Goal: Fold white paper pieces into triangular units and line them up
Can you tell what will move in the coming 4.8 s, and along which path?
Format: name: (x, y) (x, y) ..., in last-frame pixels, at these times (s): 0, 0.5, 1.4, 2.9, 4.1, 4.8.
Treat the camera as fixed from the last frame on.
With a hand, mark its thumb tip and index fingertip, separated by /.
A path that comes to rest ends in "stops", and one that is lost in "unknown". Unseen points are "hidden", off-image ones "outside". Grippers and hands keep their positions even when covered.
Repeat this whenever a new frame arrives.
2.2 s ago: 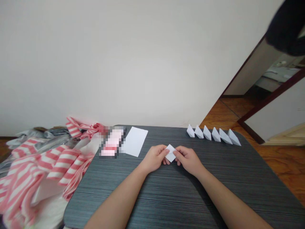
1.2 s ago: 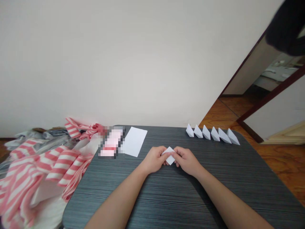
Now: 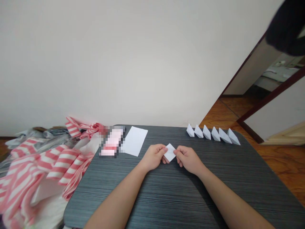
left hand: (168, 148)/(170, 154) (168, 148)/(170, 155) (169, 149)/(170, 153) (170, 151)/(171, 155) stops
right hand: (174, 151)/(178, 159) (174, 151)/(178, 160) (176, 152)/(172, 145) (175, 153)/(169, 150) (174, 152)/(174, 156) (174, 152)/(173, 155)

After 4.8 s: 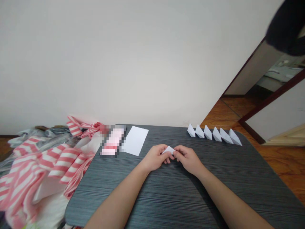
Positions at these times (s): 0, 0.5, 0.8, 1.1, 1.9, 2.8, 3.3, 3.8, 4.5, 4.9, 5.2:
right hand: (174, 152)/(173, 155) (174, 153)/(176, 160) (174, 153)/(177, 160) (175, 152)/(177, 159) (177, 150)/(178, 157) (177, 150)/(177, 157) (175, 151)/(176, 159) (175, 152)/(175, 154) (174, 153)/(174, 155) (174, 153)/(173, 153) (173, 155)/(170, 148)

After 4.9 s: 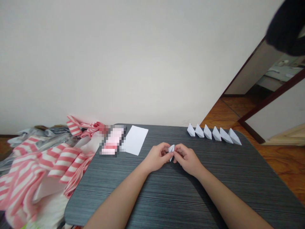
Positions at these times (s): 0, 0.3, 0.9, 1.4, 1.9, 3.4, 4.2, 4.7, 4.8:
left hand: (173, 155)/(173, 150) (173, 156)/(171, 150) (173, 154)/(172, 149) (170, 151)/(170, 144) (172, 152)/(170, 144) (173, 156)/(173, 161) (173, 156)/(174, 162) (172, 152)/(173, 158) (172, 151)/(173, 158)
right hand: (174, 153)/(173, 153) (173, 155)/(170, 148) (175, 152)/(170, 146) (176, 152)/(169, 146) (175, 155)/(168, 147) (173, 152)/(171, 154) (173, 151)/(172, 157) stops

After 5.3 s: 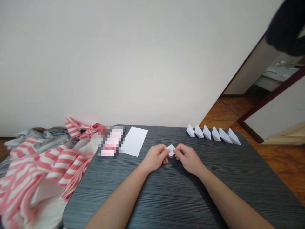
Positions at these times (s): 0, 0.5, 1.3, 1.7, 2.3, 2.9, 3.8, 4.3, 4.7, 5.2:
left hand: (170, 150)/(171, 155) (170, 150)/(171, 155) (170, 150)/(171, 157) (163, 143)/(163, 145) (161, 142)/(161, 144) (161, 141)/(161, 145) (167, 147)/(165, 148) (170, 150)/(167, 148) (169, 150)/(167, 149) (171, 153)/(172, 153)
right hand: (175, 150)/(177, 157) (174, 152)/(176, 160) (174, 151)/(174, 156) (179, 146)/(177, 148) (180, 146)/(179, 143) (178, 147)/(175, 148) (174, 151)/(173, 155) (174, 151)/(174, 156) (172, 152)/(172, 155) (174, 154)/(173, 157)

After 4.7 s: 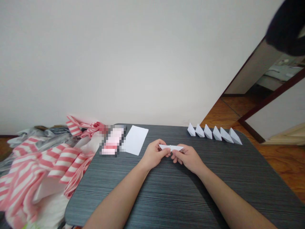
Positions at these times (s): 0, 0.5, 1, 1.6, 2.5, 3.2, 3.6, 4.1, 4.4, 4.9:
left hand: (170, 149)/(168, 148) (172, 152)/(173, 152) (173, 154)/(173, 160) (173, 154)/(172, 161) (170, 149)/(172, 157) (170, 149)/(172, 156) (170, 149)/(170, 149) (169, 150)/(172, 153) stops
right hand: (173, 151)/(173, 154) (175, 153)/(174, 156) (174, 152)/(174, 158) (174, 151)/(175, 158) (179, 146)/(178, 153) (180, 146)/(177, 152) (176, 149)/(174, 153) stops

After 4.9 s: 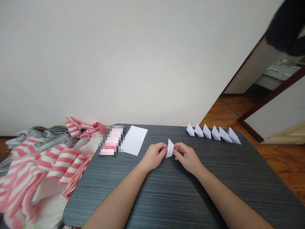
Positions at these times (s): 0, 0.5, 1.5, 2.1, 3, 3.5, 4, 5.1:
folded white origami paper: (170, 149) (169, 148) (168, 149) (168, 149) (171, 151) (170, 146) (169, 145) (252, 154)
left hand: (167, 149)/(169, 153) (167, 149)/(170, 151) (170, 151)/(170, 153) (170, 153)/(170, 153) (170, 151)/(173, 153) (160, 141)/(163, 138) (162, 142)/(165, 142) (164, 145)/(165, 142)
right hand: (175, 151)/(173, 151) (176, 150)/(173, 150) (175, 152)/(171, 152) (174, 152)/(171, 153) (176, 151)/(171, 145) (178, 150)/(175, 147) (177, 150)/(175, 147) (261, 167)/(261, 163)

